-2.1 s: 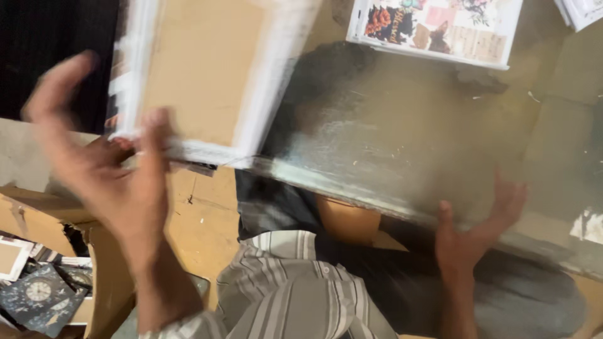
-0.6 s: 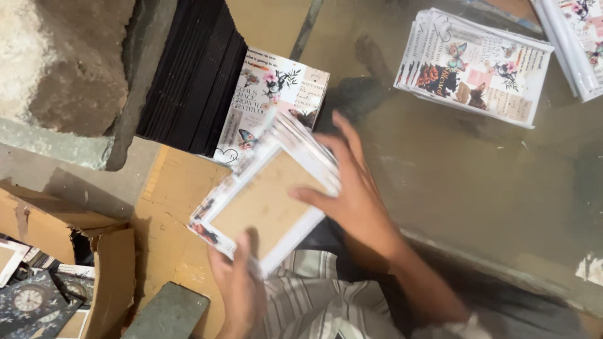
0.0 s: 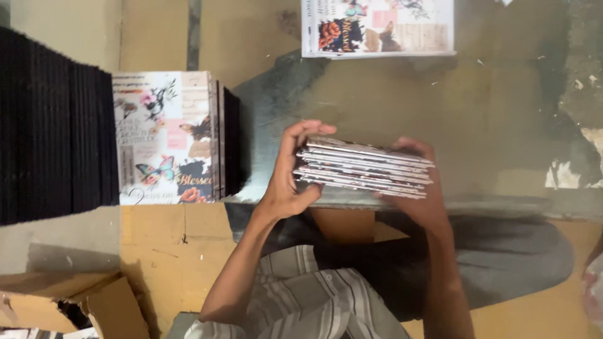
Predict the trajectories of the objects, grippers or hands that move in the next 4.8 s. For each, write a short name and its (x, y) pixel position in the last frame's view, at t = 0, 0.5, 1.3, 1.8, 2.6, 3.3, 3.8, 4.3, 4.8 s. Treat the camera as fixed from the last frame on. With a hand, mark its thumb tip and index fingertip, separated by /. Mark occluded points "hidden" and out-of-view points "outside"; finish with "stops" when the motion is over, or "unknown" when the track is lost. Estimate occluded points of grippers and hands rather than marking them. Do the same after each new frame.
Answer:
stack of paper-wrapped cover boards: (365, 169) (367, 167) (355, 167) (368, 169) (374, 184) (366, 168) (181, 135) (175, 136) (170, 130)
left hand: (316, 186)/(317, 124) (334, 176)/(326, 119) (347, 182)/(364, 151) (342, 171)/(338, 141) (336, 191)/(347, 160) (306, 194)/(281, 149) (178, 193)/(191, 199) (172, 188)/(192, 208) (227, 189)/(163, 194)
right hand: (378, 196)/(408, 140) (371, 193)/(403, 142) (356, 196)/(387, 154) (389, 193)/(410, 163) (381, 212)/(407, 178) (378, 207)/(400, 158) (208, 107)/(201, 77) (189, 91)/(196, 46) (224, 85)/(208, 69)

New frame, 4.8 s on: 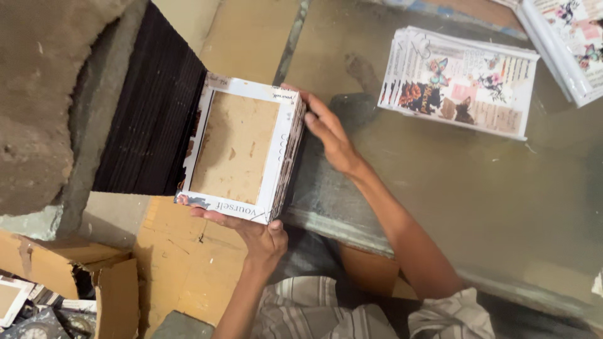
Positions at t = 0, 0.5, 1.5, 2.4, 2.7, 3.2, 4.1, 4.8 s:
stack of paper-wrapped cover boards: (238, 151) (241, 146) (239, 148) (239, 150) (238, 155) (283, 164) stops
butterfly-print cover board: (464, 85) (464, 85) (464, 85) (464, 85) (464, 85) (464, 85) (456, 56) (474, 68)
left hand: (274, 224)/(206, 214) (274, 221)/(207, 213) (281, 220)/(254, 199) (283, 206)/(254, 211) (283, 208)/(258, 202) (358, 242)/(348, 234) (525, 99)/(519, 96) (521, 139)/(520, 133)
right hand: (307, 116)/(288, 90) (300, 125)/(291, 96) (305, 125)/(296, 98) (304, 127)/(298, 105) (307, 136)/(299, 113) (364, 163)/(362, 127) (515, 187)/(522, 170) (534, 172)/(553, 152)

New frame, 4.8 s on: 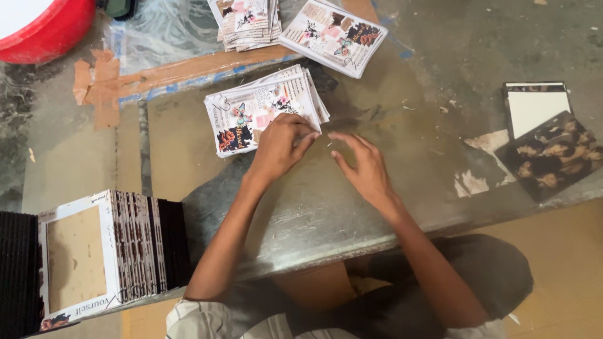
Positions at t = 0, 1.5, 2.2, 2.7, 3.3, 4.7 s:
butterfly-print cover board: (264, 113) (258, 108) (261, 112) (241, 65) (284, 198) (338, 232)
left hand: (313, 137)/(314, 133) (290, 109)/(288, 104) (294, 117)/(290, 111) (233, 76)/(239, 78) (188, 177)/(198, 174) (305, 227)/(318, 210)
right hand: (333, 153)/(331, 135) (318, 136)/(327, 113) (308, 153)/(308, 122) (303, 154)/(307, 127) (337, 212)/(327, 203) (341, 221)/(336, 195)

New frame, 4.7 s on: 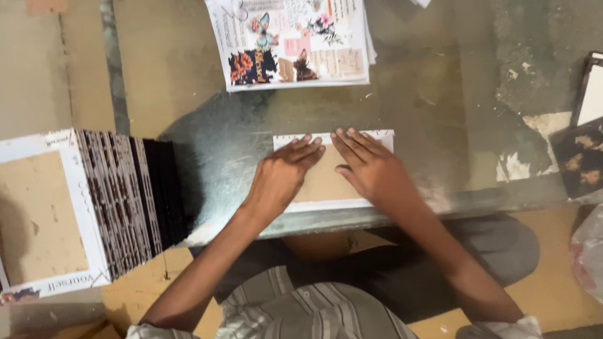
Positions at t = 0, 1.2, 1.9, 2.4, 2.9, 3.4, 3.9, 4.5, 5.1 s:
butterfly-print cover board: (334, 171) (321, 189) (345, 171) (336, 173) (336, 167) (358, 176) (353, 190) (356, 192) (342, 196)
left hand: (300, 165)/(318, 147) (279, 140)/(298, 104) (313, 171)/(332, 141) (280, 178)/(288, 161) (320, 147)/(300, 156) (331, 181)/(336, 177) (328, 139)/(343, 158) (342, 146)/(347, 149) (322, 149)/(336, 142)
right hand: (344, 165)/(344, 133) (359, 185)/(357, 176) (380, 157)/(366, 140) (356, 173)/(382, 134) (342, 181)/(396, 127) (370, 170)/(391, 136) (394, 154)/(378, 161) (399, 154)/(386, 158) (375, 160)/(382, 143)

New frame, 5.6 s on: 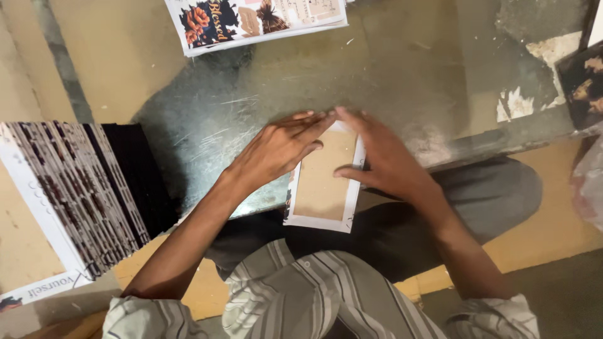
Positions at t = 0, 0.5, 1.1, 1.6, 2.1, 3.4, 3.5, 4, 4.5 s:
butterfly-print cover board: (325, 176) (327, 171) (319, 167) (329, 173) (357, 124) (328, 148) (328, 148) (326, 150) (323, 151)
left hand: (319, 148)/(331, 118) (336, 62)/(346, 55) (394, 95)/(414, 66) (366, 116)/(343, 108) (300, 148)/(309, 133) (307, 98)/(311, 99) (308, 101)/(313, 96) (299, 97)/(307, 127) (296, 116)/(305, 107)
right hand: (342, 166)/(350, 115) (338, 167)/(340, 135) (333, 163)/(407, 116) (334, 195)/(388, 121) (373, 114)/(379, 90) (364, 102)/(358, 101) (362, 104)/(357, 101) (361, 106)/(355, 104) (357, 111)/(351, 106)

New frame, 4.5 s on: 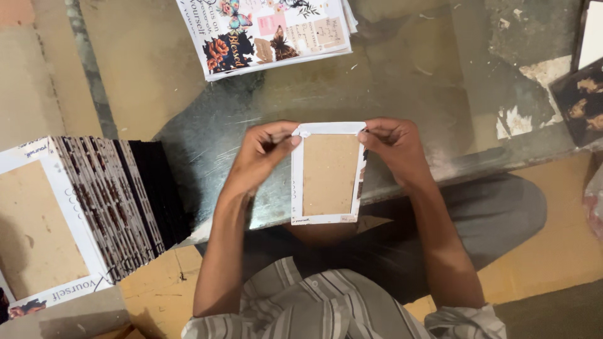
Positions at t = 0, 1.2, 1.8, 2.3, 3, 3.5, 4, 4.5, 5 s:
butterfly-print cover board: (329, 173) (316, 182) (317, 178) (312, 182) (291, 192) outside outside stops
butterfly-print cover board: (269, 26) (269, 26) (269, 26) (269, 26) (269, 26) (269, 26) (269, 26) outside outside
left hand: (303, 140)/(311, 132) (304, 158)/(307, 126) (321, 66)/(324, 54) (364, 76)/(368, 55) (321, 154)/(296, 154) (112, 243)/(33, 209) (261, 86)/(247, 51) (320, 11)/(314, 4) outside
right hand: (361, 135)/(354, 131) (322, 181)/(321, 137) (324, 173)/(325, 151) (319, 172)/(380, 119) (312, 194)/(359, 128) (329, 160)/(335, 141) (324, 148)/(329, 124) (320, 140)/(325, 113) (319, 139)/(320, 115)

